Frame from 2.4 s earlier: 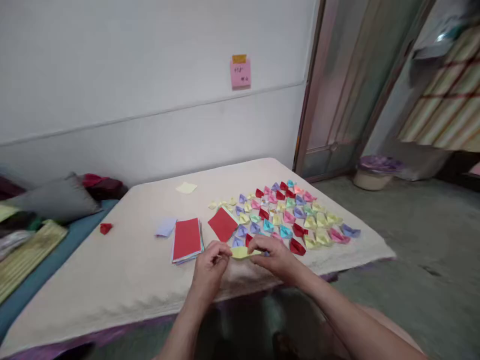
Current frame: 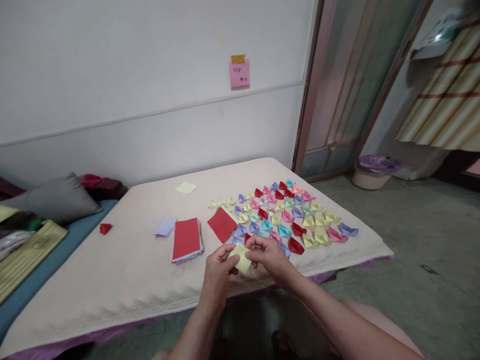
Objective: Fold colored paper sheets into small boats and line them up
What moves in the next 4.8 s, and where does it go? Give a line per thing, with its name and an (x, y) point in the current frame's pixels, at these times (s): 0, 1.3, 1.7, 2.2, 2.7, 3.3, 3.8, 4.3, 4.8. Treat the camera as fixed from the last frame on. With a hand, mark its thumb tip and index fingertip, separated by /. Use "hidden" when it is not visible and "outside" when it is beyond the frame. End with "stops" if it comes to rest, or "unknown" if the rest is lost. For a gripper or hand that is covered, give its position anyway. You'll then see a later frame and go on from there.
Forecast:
yellow paper boat: (241, 258) (242, 249) (242, 251) (244, 245) (246, 247) (242, 244) (241, 256) (238, 255) (240, 250)
right hand: (245, 253)/(248, 251) (245, 250)/(250, 255) (245, 251)/(250, 257) (249, 249)/(251, 243) (249, 238)/(251, 241) (246, 245)/(247, 246) (244, 252)/(244, 255) (249, 255)/(241, 259) (247, 250)/(245, 251)

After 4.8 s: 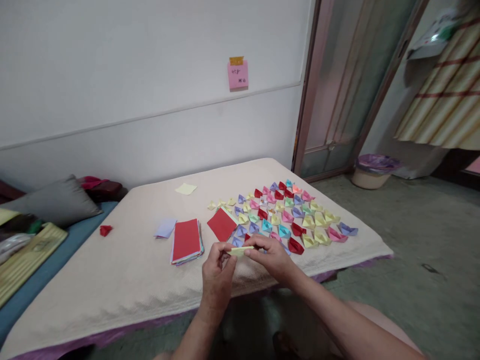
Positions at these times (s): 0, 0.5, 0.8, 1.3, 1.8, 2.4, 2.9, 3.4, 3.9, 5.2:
left hand: (236, 255)/(231, 251) (242, 256)/(245, 255) (249, 259)/(248, 264) (252, 261)/(248, 270) (239, 254)/(234, 264) (238, 255)/(234, 262) (242, 257)/(240, 264) (244, 257)/(242, 264) (240, 251)/(243, 248) (243, 256)/(243, 250)
right hand: (246, 251)/(244, 252) (244, 257)/(241, 250) (246, 253)/(247, 261) (244, 255)/(247, 263) (246, 249)/(246, 248) (248, 250)/(247, 247) (250, 253)/(250, 253) (247, 253)/(250, 255) (247, 255)/(250, 263) (248, 249)/(245, 249)

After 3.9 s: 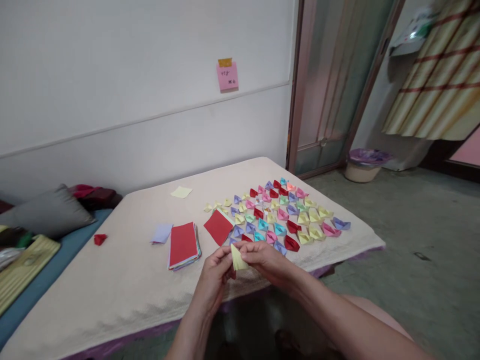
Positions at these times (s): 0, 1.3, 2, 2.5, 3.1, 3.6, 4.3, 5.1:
yellow paper boat: (238, 259) (237, 255) (240, 255) (235, 251) (236, 245) (241, 245) (242, 256) (241, 255)
left hand: (234, 253)/(238, 249) (238, 257)/(238, 251) (235, 256)/(237, 251) (231, 252)/(229, 250) (232, 248)/(233, 247) (242, 244)/(242, 242) (238, 252)/(238, 249) (239, 254)/(239, 253)
right hand: (242, 256)/(245, 264) (243, 250)/(241, 250) (243, 247)/(239, 249) (241, 260)/(238, 249) (238, 254)/(237, 245) (245, 244)/(248, 237) (247, 254)/(246, 247) (246, 253)/(244, 246)

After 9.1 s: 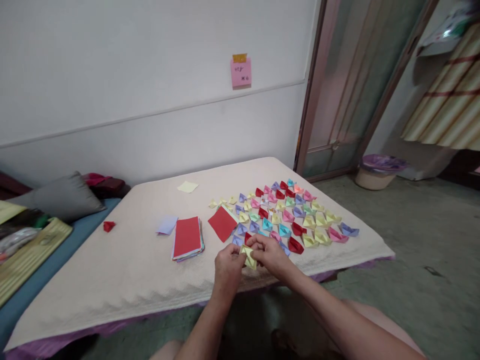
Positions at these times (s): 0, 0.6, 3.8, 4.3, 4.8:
pale green paper sheet: (230, 213) (230, 213) (230, 213) (226, 215) (213, 226)
single red paper sheet: (223, 224) (223, 224) (223, 224) (223, 224) (203, 232)
left hand: (244, 253)/(245, 257) (242, 255)/(244, 251) (245, 280)/(250, 275) (234, 276)/(239, 264) (231, 278)/(237, 276)
right hand: (253, 254)/(249, 246) (257, 248)/(251, 242) (249, 236)/(247, 237) (227, 222)/(230, 224) (214, 228)/(219, 232)

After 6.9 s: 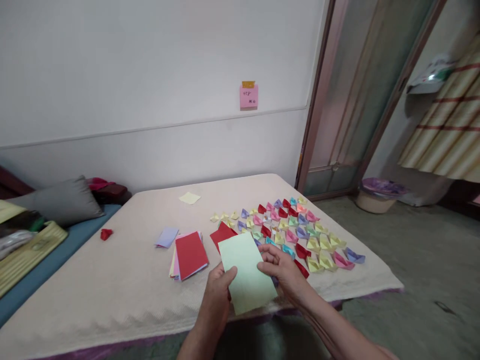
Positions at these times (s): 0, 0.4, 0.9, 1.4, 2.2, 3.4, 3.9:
pale green paper sheet: (247, 272) (250, 266) (244, 259) (242, 250) (250, 261) (241, 261) (241, 257)
left hand: (239, 265)/(242, 253) (235, 262)/(237, 265) (232, 262)/(229, 277) (230, 263)/(223, 259) (241, 266)/(237, 258) (233, 260)/(229, 268) (236, 271)/(239, 258)
right hand: (258, 261)/(258, 251) (262, 259)/(261, 245) (265, 257)/(259, 253) (264, 258)/(261, 245) (257, 261)/(260, 243) (254, 275)/(251, 262) (255, 272)/(251, 244)

